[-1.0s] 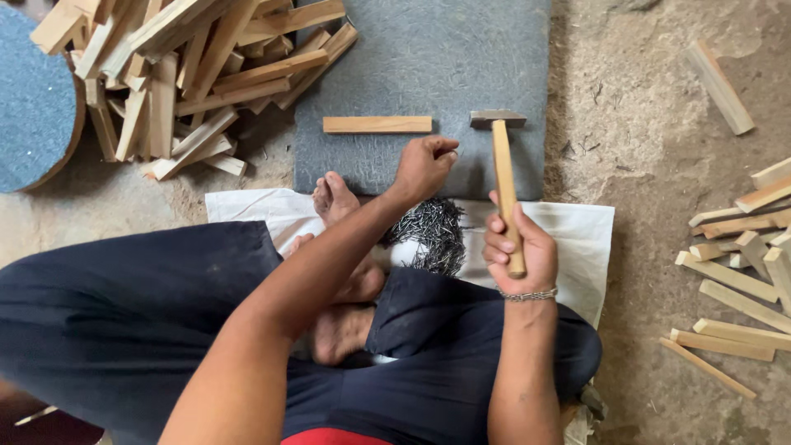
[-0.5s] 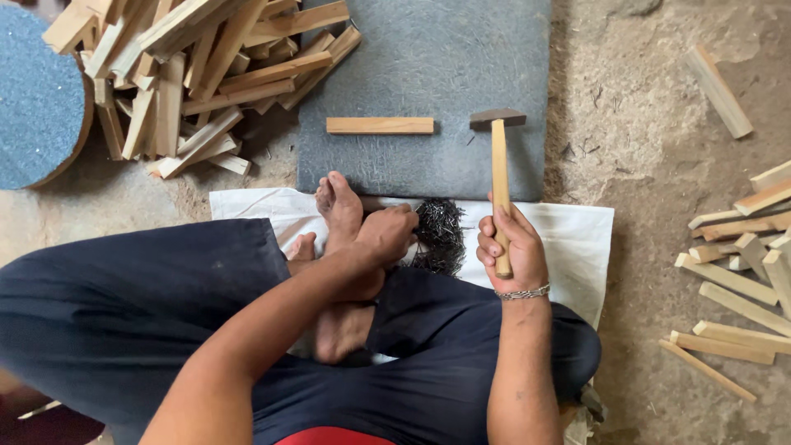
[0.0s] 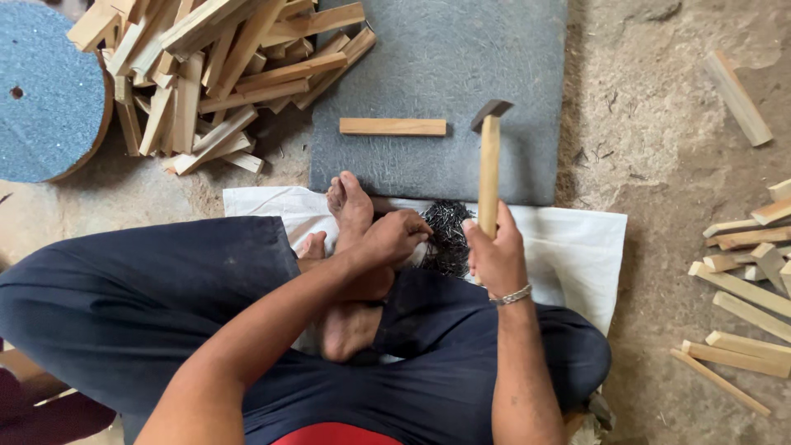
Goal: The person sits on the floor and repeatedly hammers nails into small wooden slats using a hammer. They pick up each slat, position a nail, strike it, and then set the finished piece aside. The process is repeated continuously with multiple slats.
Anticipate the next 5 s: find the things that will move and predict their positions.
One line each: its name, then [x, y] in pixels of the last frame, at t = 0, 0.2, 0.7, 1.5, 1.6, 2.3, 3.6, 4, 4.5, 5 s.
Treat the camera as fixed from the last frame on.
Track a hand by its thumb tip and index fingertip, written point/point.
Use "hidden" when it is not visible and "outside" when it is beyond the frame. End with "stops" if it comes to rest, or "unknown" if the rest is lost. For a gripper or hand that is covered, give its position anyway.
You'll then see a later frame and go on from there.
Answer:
hammer with wooden handle: [489, 167] [462, 173] [481, 177] [479, 174] [477, 174] [462, 164] [467, 177] [515, 181] [517, 173] [483, 183]
small metal nail: hidden [427, 240] [433, 146] [441, 124] [440, 123] [440, 124] hidden hidden hidden hidden
left hand: [425, 236]/[428, 232] [424, 235]/[428, 230] [429, 148]/[434, 142] [432, 129]/[443, 118] [433, 128]/[444, 117] [439, 133]/[425, 78] [428, 136]/[429, 88] [426, 133]/[424, 123] [372, 135]/[349, 117] [412, 138]/[411, 118]
right hand: [465, 222]/[474, 206] [446, 227]/[462, 195] [459, 223]/[474, 196] [461, 222]/[476, 192] [462, 226]/[478, 195] [455, 217]/[481, 190] [455, 224]/[479, 200] [491, 216]/[494, 209] [491, 212]/[495, 212] [469, 227]/[490, 205]

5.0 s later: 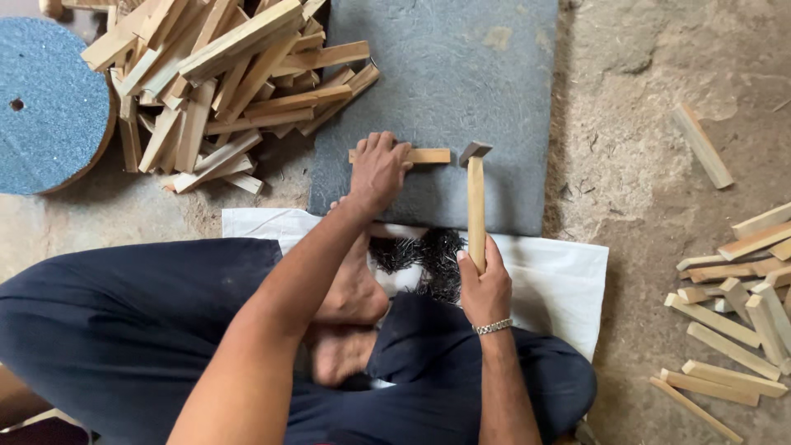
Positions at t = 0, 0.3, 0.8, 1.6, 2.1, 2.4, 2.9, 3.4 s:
small metal nail: hidden hidden hidden hidden [412, 252] [420, 219] [424, 148] [426, 150]
left hand: [408, 161]/[408, 143] [413, 256]/[413, 246] [399, 260]/[396, 257] [407, 254]/[409, 253] [412, 245]/[413, 245] [417, 206]/[418, 202] [420, 147]/[426, 140] [419, 153]/[429, 142]

